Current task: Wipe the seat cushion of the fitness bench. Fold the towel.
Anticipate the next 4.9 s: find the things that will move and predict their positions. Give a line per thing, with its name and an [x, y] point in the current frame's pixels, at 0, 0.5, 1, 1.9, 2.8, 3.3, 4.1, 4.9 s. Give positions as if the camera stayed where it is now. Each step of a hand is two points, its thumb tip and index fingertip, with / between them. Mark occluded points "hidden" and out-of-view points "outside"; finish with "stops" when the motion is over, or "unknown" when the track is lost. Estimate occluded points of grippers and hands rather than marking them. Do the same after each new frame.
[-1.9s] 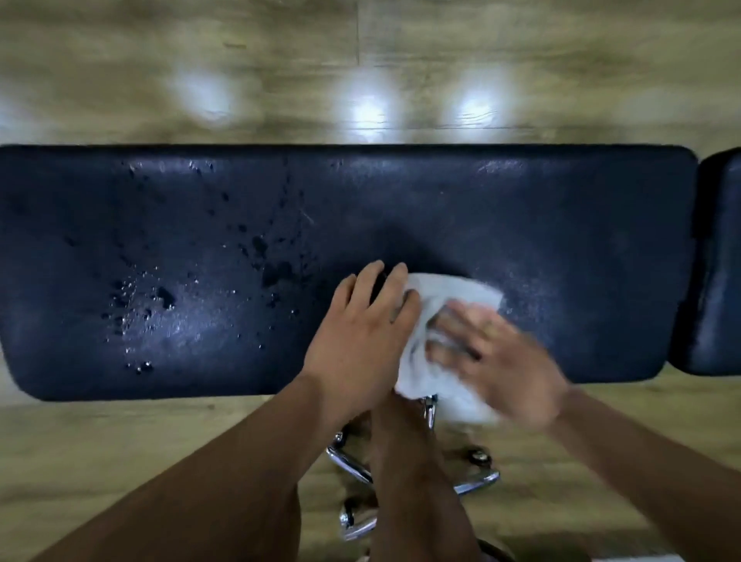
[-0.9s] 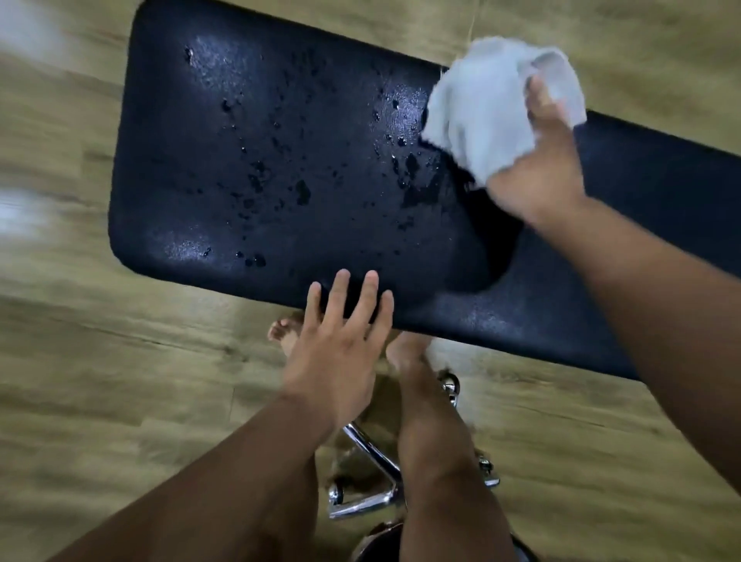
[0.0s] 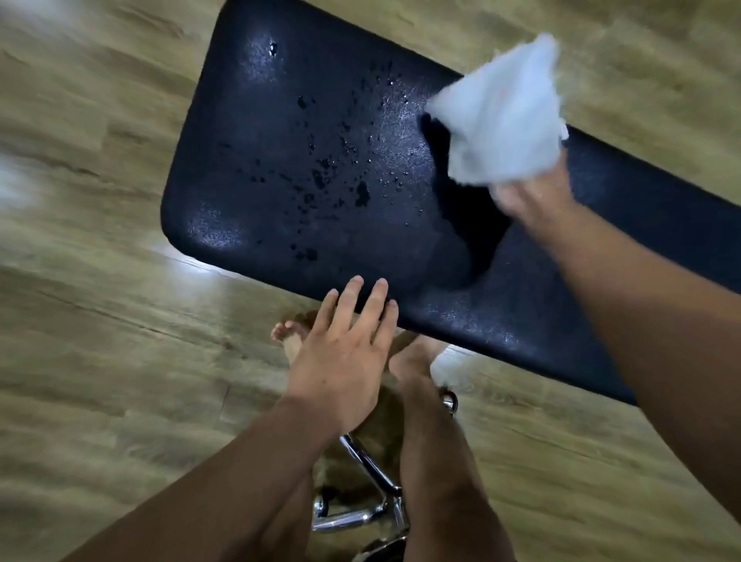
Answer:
white towel: [504, 118] [394, 465] [506, 332] [475, 288] [512, 240] [504, 120] [426, 98] [335, 227]
left hand: [372, 349]/[389, 290] [389, 395]/[414, 348] [437, 366]/[435, 363] [475, 257]/[475, 274] [472, 244]/[505, 178] [451, 180]/[480, 129] [397, 180]/[402, 114] [311, 311]/[307, 248]
right hand: [473, 150]/[469, 124] [412, 393]/[398, 396] [554, 291]/[557, 280] [425, 371]/[411, 356] [558, 246]/[561, 244] [485, 182]/[499, 135] [415, 168]/[419, 117] [327, 292]/[322, 243]

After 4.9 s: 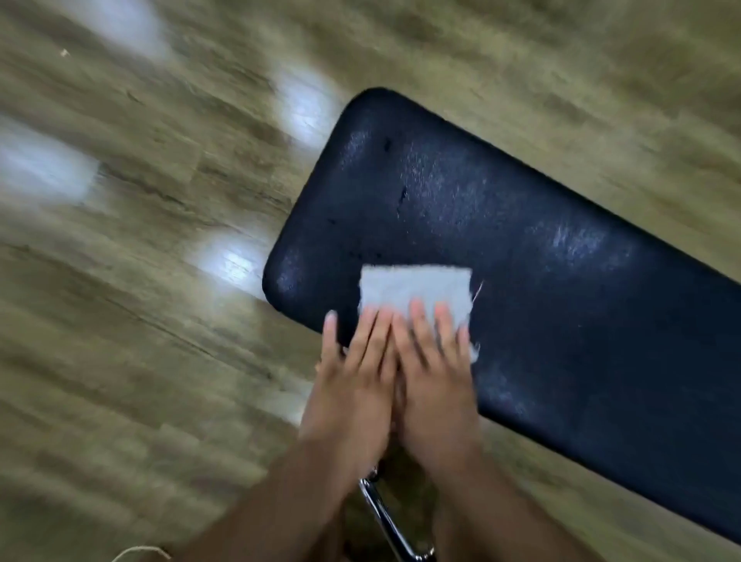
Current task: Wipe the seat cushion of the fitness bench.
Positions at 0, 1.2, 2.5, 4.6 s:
white towel: [417, 301] [416, 139] [263, 243] outside
left hand: [385, 379]/[389, 318] [325, 318]/[310, 271] [288, 362]/[290, 305] [420, 246]/[462, 147]
right hand: [401, 362]/[401, 313] [378, 188]/[381, 152] [258, 280]/[276, 273] outside

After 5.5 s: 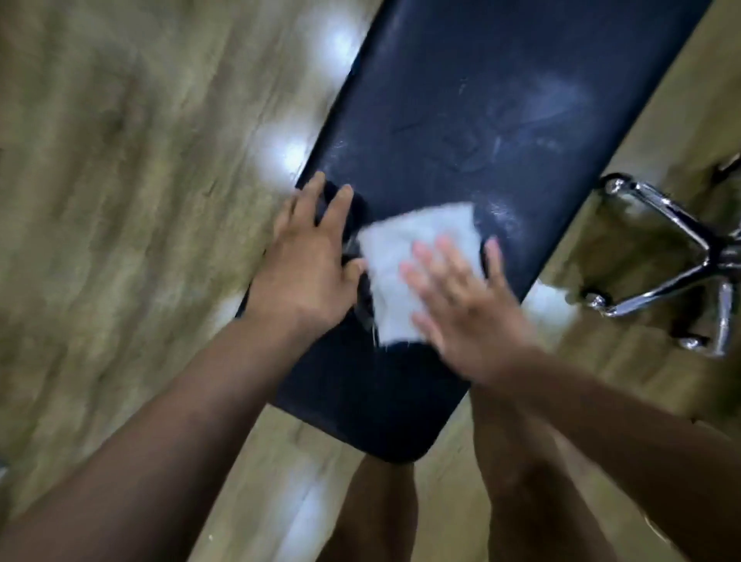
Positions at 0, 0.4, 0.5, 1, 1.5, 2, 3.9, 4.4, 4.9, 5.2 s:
white towel: [419, 264] [558, 156] [503, 253] outside [631, 48] outside hidden [614, 139] outside outside
left hand: [367, 251]/[347, 168] [448, 186]/[492, 24] [461, 172]/outside [471, 168]/outside [468, 153]/outside [458, 145]/outside [450, 164]/[558, 4] [456, 160]/[562, 4] [466, 160]/outside [467, 164]/outside
right hand: [433, 281]/[430, 229] [489, 228]/[546, 189] [458, 295]/[513, 258] outside [599, 78]/[626, 59] outside unknown

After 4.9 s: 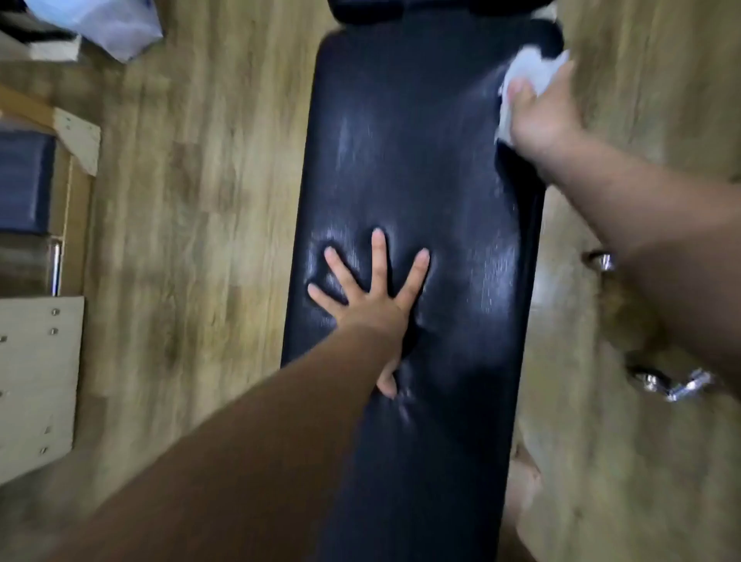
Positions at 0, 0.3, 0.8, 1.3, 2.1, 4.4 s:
white towel: [527, 83] [525, 194] outside [517, 264] [544, 75] hidden
left hand: [396, 392]/[418, 246] [395, 401]/[420, 252] [399, 416]/[425, 258] [397, 401]/[422, 253] [395, 398]/[416, 250] unknown
right hand: [524, 74]/[561, 62] [519, 225]/[552, 206] outside [523, 255]/[543, 255] [543, 95]/[568, 104] unknown

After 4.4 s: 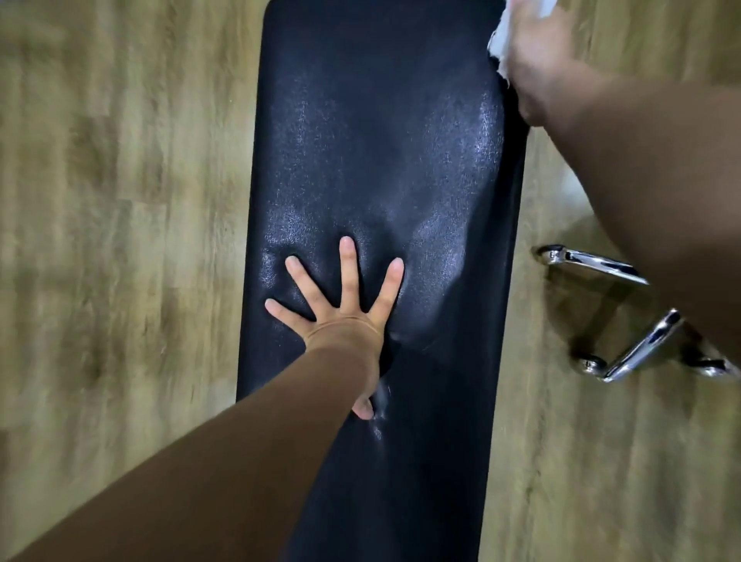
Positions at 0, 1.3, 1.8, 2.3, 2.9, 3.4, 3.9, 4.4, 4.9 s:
white towel: hidden hidden hidden hidden outside [349, 317] outside outside [242, 260]

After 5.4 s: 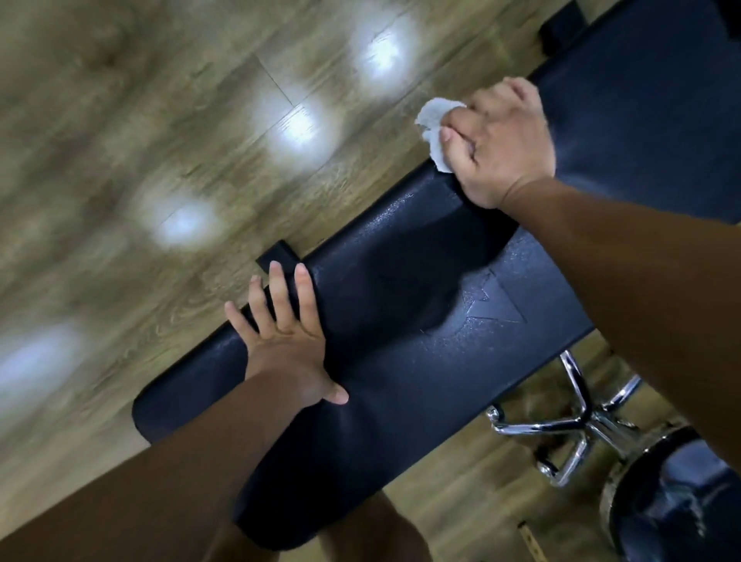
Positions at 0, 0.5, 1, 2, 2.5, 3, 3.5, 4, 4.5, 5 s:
white towel: [441, 127] [442, 133] [415, 179] [663, 189] [612, 228] outside outside outside outside outside
left hand: [355, 394]/[278, 269] [351, 387]/[275, 269] [360, 395]/[276, 268] [355, 409]/[298, 272] [342, 397]/[281, 276] [665, 208]/[652, 47] [675, 201]/[644, 45] [667, 203]/[625, 55] [662, 206]/[623, 59] [677, 200]/[660, 32]
right hand: [447, 126]/[458, 124] [453, 128]/[464, 134] [451, 211]/[419, 190] [647, 226]/[636, 214] [640, 274]/[626, 250] [733, 36]/outside outside [737, 64]/[714, 52] outside outside

